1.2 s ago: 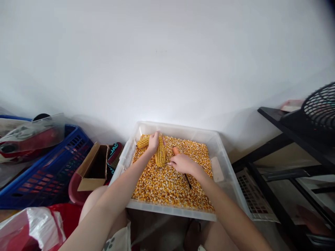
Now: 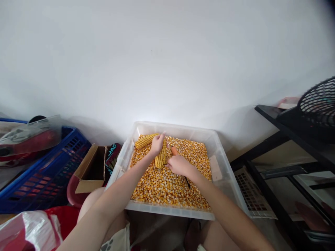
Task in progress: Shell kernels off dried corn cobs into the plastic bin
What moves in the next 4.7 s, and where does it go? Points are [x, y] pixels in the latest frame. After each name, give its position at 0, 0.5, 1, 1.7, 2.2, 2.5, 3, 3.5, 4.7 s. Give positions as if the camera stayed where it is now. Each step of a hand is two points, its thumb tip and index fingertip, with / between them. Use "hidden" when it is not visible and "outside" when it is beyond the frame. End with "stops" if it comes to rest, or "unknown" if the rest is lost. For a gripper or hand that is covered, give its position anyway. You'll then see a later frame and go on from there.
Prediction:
dried yellow corn cob: [162, 153] [160, 153] [158, 152] [164, 156] [162, 154] [159, 153] [167, 159] [158, 152] [166, 158]
left hand: [165, 132]/[166, 141] [163, 131]/[164, 139] [156, 130]/[159, 137] [171, 135]/[170, 144] [166, 133]/[166, 142] [161, 130]/[163, 140] [180, 142]/[175, 151] [157, 129]/[159, 137] [176, 139]/[172, 148]

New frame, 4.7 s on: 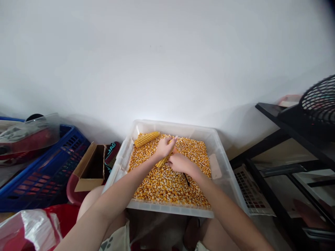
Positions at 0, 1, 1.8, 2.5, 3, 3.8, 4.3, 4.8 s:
dried yellow corn cob: [165, 156] [165, 156] [159, 151] [169, 156] [162, 152] [158, 151] [159, 150] [165, 155]
left hand: [176, 138]/[171, 146] [177, 138]/[171, 146] [160, 128]/[161, 137] [183, 143]/[176, 149] [168, 131]/[168, 141] [161, 131]/[162, 138] [167, 132]/[166, 141] [179, 144]/[174, 151]

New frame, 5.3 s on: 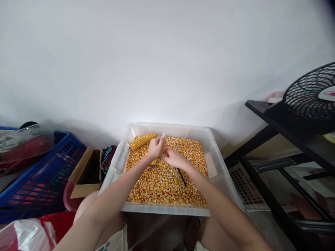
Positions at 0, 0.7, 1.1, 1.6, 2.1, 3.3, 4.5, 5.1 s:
dried yellow corn cob: [159, 154] [155, 154] [157, 154] [159, 155] [158, 158] [155, 153] [153, 152] [151, 149]
left hand: [164, 136]/[162, 146] [158, 133]/[156, 143] [161, 134]/[157, 143] [165, 139]/[162, 146] [167, 141]/[165, 148] [161, 136]/[163, 133] [154, 133]/[157, 129] [149, 130]/[151, 126]
right hand: [163, 155]/[163, 156] [164, 148]/[164, 150] [165, 148]/[165, 151] [167, 150]/[166, 152] [168, 151]/[166, 152] [162, 151]/[162, 154] [163, 147]/[163, 150] [159, 154]/[159, 161]

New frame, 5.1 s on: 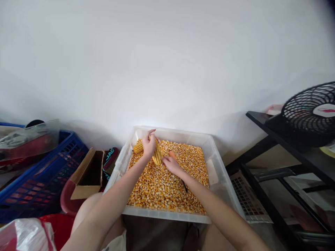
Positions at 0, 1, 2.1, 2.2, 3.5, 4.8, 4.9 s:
small green-handled pick tool: [164, 158] [169, 155] [169, 157] [169, 157] [171, 154] stops
left hand: [154, 134]/[157, 130] [148, 136]/[151, 137] [142, 135]/[145, 136] [142, 135]/[145, 137] [142, 132]/[144, 134] [155, 131]/[155, 136] [146, 128]/[149, 133]
right hand: [162, 158]/[162, 165] [167, 149]/[165, 151] [162, 158]/[167, 160] [162, 157]/[167, 160] [164, 155]/[170, 155] [165, 149]/[167, 152] [165, 151]/[168, 153]

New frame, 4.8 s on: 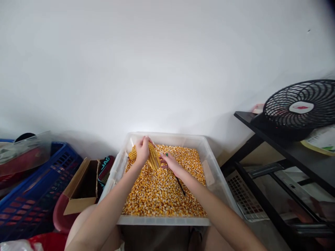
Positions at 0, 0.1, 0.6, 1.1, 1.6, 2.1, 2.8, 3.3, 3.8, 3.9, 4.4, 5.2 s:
dried yellow corn cob: [152, 155] [151, 154] [147, 152] [148, 153] [147, 153] [149, 153] [147, 152] [147, 152] [146, 151] [146, 150] [146, 150] [153, 154]
left hand: [148, 137]/[149, 142] [140, 135]/[143, 139] [134, 140]/[134, 142] [134, 140]/[136, 143] [136, 140]/[139, 142] [143, 140]/[147, 143] [141, 140]/[146, 142] [141, 141]/[147, 143] [141, 138]/[146, 141] [143, 137]/[144, 139] [141, 137]/[144, 140] [157, 141]/[155, 142]

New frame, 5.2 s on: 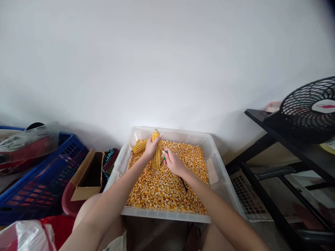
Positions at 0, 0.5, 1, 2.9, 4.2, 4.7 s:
dried yellow corn cob: [157, 149] [157, 155] [162, 141] [160, 157] [160, 155] [160, 159]
small green-handled pick tool: [165, 154] [166, 153] [184, 145] [174, 148] stops
left hand: [161, 136]/[159, 137] [156, 140]/[157, 142] [145, 130]/[158, 133] [165, 142]/[170, 148] [161, 137]/[166, 144] unknown
right hand: [164, 153]/[163, 156] [164, 152]/[167, 158] [175, 140]/[177, 143] [167, 151]/[171, 150] [168, 147]/[173, 149] [165, 150]/[173, 151]

